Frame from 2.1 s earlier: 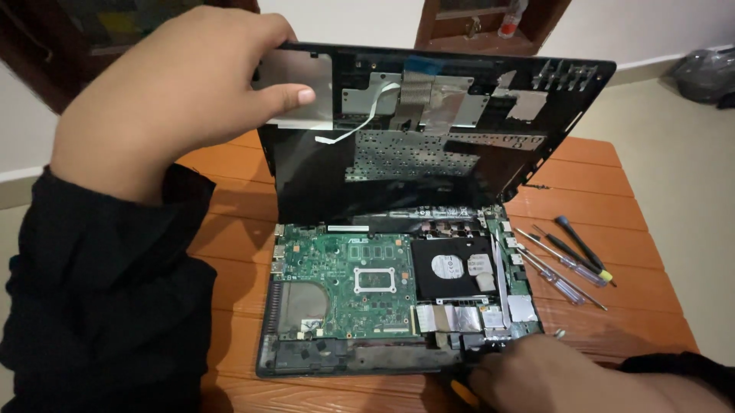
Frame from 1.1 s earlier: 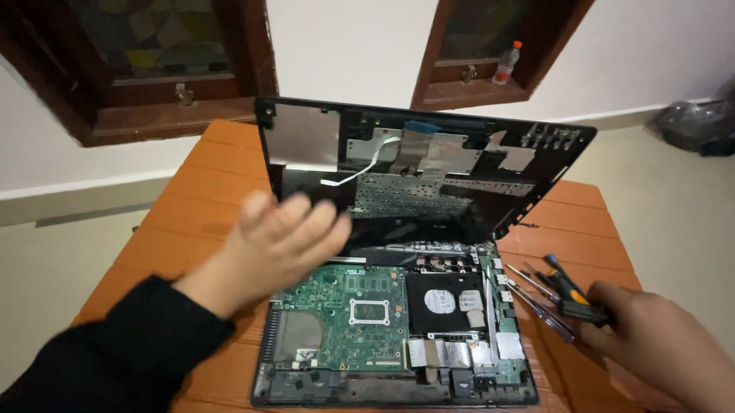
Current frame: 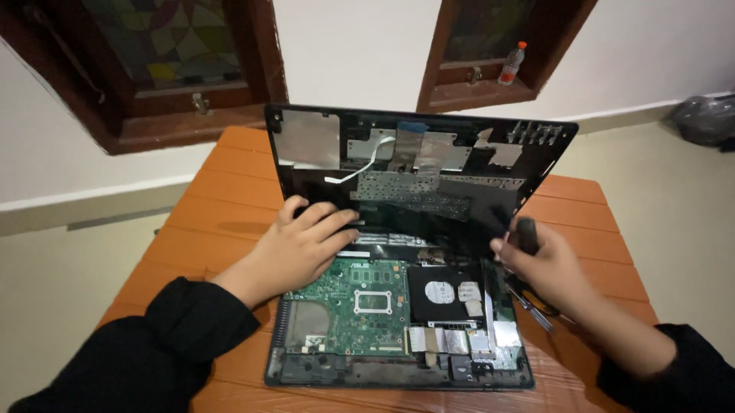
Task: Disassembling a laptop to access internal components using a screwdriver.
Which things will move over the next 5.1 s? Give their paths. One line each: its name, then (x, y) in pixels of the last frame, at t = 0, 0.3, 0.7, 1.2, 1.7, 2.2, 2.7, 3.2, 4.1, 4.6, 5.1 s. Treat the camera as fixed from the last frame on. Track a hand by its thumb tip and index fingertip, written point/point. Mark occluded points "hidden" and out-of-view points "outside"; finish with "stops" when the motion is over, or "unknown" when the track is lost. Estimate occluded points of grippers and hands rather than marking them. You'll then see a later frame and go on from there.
black-handled screwdriver: (525, 239) (533, 248) (532, 279) (522, 288) (508, 281) (503, 282) (504, 285) (500, 285) (508, 293) (514, 286) (521, 282)
left hand: (341, 243)/(353, 233) (341, 246)/(354, 237) (343, 249)/(351, 245) (346, 241)/(358, 229) (318, 227)/(356, 211) (306, 227)/(360, 208) (309, 224)/(353, 205) (316, 234)/(351, 213) (336, 237)/(357, 227) (339, 247)/(354, 233) (340, 247)/(353, 236)
right hand: (489, 252)/(498, 247) (505, 244)/(516, 225) (500, 260)/(494, 252) (499, 263)/(490, 255) (494, 259)/(477, 237) (492, 260)/(476, 233) (490, 263)/(473, 240) (489, 267)/(473, 249) (491, 272)/(474, 259) (507, 275)/(478, 257) (508, 265)/(480, 250)

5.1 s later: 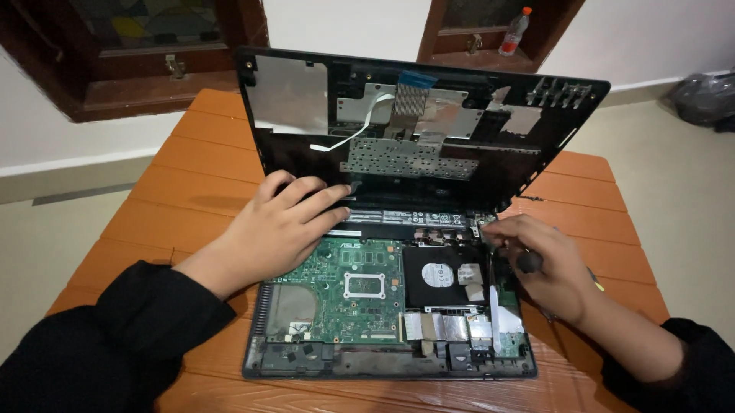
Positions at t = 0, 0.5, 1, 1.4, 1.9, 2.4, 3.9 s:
black-handled screwdriver: (525, 262) (513, 268) (519, 330) (504, 329) (504, 334) (577, 274) (567, 295)
narrow grey ribbon cable: (494, 293) (492, 296) (489, 273) hidden hidden hidden hidden
right hand: (511, 243)/(482, 227) (488, 256)/(486, 249) (541, 335)/(493, 317) (529, 325)/(494, 307) (518, 324)/(485, 314) (535, 289)/(530, 276) (524, 299)/(525, 285)

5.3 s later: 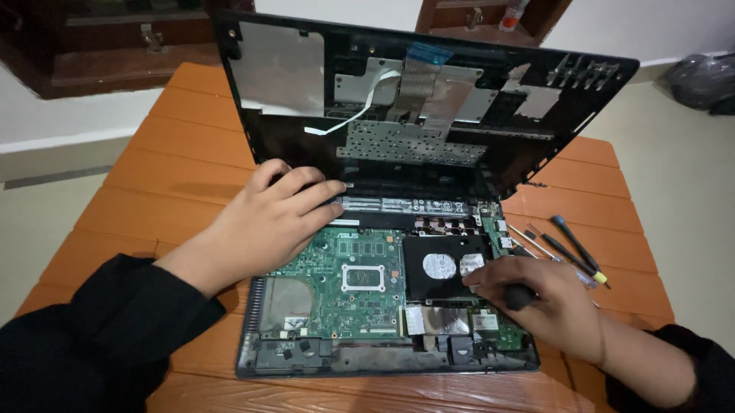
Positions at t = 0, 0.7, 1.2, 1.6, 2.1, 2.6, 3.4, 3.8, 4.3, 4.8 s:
black-handled screwdriver: (516, 296) (504, 295) (510, 297) (501, 311) (507, 295) (523, 302) (527, 269) (544, 242) (549, 199) (521, 235)
narrow grey ribbon cable: hidden hidden hidden hidden hidden hidden (496, 251) (463, 266) stops
right hand: (483, 297)/(484, 284) (482, 296)/(477, 289) (491, 295)/(488, 290) (494, 307)/(484, 297) (478, 299)/(485, 290) (491, 298)/(488, 291) (500, 267)/(501, 236) (513, 254)/(513, 208) (548, 213)/(560, 161) (520, 246)/(516, 209)

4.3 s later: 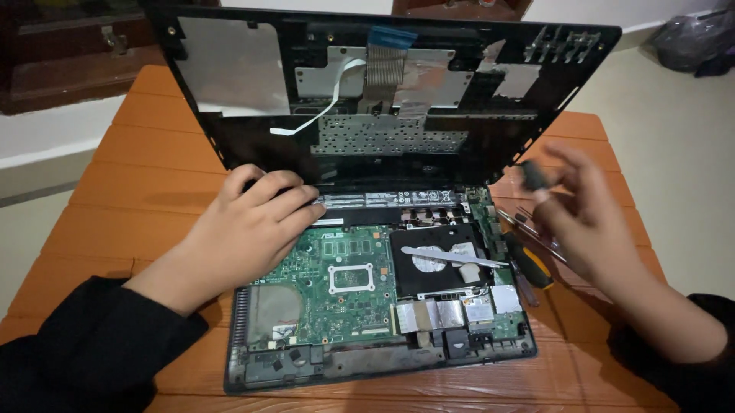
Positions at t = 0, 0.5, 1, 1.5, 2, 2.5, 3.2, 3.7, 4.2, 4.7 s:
black-handled screwdriver: (537, 186) (511, 223) (517, 234) (517, 234) (525, 235) (531, 234) (529, 220) (528, 230) (522, 239) (522, 239)
left hand: (298, 222)/(321, 199) (301, 225)/(318, 201) (300, 226)/(318, 204) (300, 224)/(320, 201) (299, 228)/(320, 201) (281, 228)/(314, 202) (291, 230)/(326, 203) (289, 234)/(322, 206) (288, 226)/(318, 213) (280, 217)/(299, 196)
right hand: (537, 200)/(547, 146) (510, 234)/(505, 197) (515, 221)/(518, 200) (535, 226)/(534, 209) (523, 277)/(516, 205) (529, 281)/(515, 203) (532, 247)/(530, 200) (527, 264)/(532, 233) (532, 283)/(535, 198) (492, 203)/(507, 151)

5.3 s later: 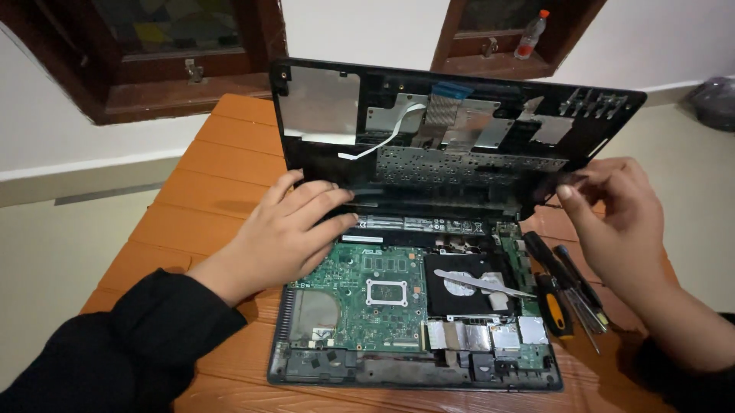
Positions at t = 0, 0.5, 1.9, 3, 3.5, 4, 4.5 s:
left hand: (334, 235)/(352, 216) (337, 229)/(354, 214) (335, 231)/(351, 218) (339, 231)/(351, 219) (339, 229)/(353, 217) (343, 234)/(357, 223) (450, 347)/(469, 317)
right hand: (566, 193)/(570, 190) (554, 182)/(580, 175) (492, 291)/(461, 261) (499, 287)/(490, 282) (497, 295)/(493, 292) (497, 298)/(490, 290) (503, 300)/(490, 298)

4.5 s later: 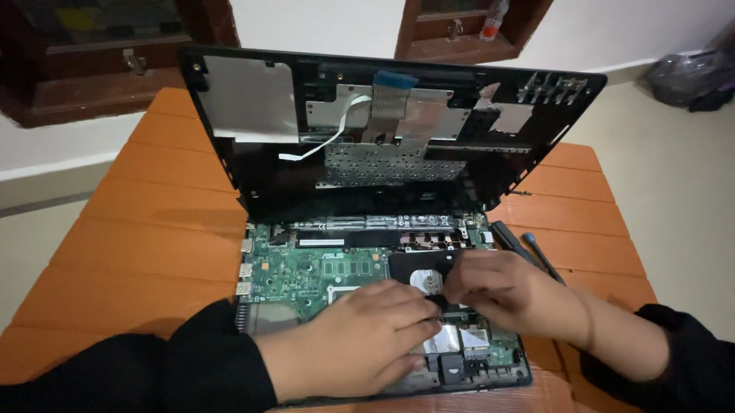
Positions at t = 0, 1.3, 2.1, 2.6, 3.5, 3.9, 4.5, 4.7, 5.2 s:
flat metal pry tool: hidden hidden hidden (538, 276) (492, 268) (491, 268) (506, 293) (518, 280) hidden
left hand: (416, 361)/(434, 327) (415, 357)/(433, 326) (414, 350)/(418, 328) (414, 340)/(408, 329) (398, 364)/(422, 341) (411, 355)/(410, 353) (399, 352)/(428, 337) (408, 348)/(430, 333) (402, 340)/(419, 329)
right hand: (471, 302)/(457, 302) (459, 307)/(451, 297) (461, 290)/(456, 288) (486, 301)/(485, 295) (456, 292)/(445, 283) (457, 295)/(446, 283) (459, 310)/(456, 295) (474, 299)/(465, 285) (452, 256)/(448, 247)

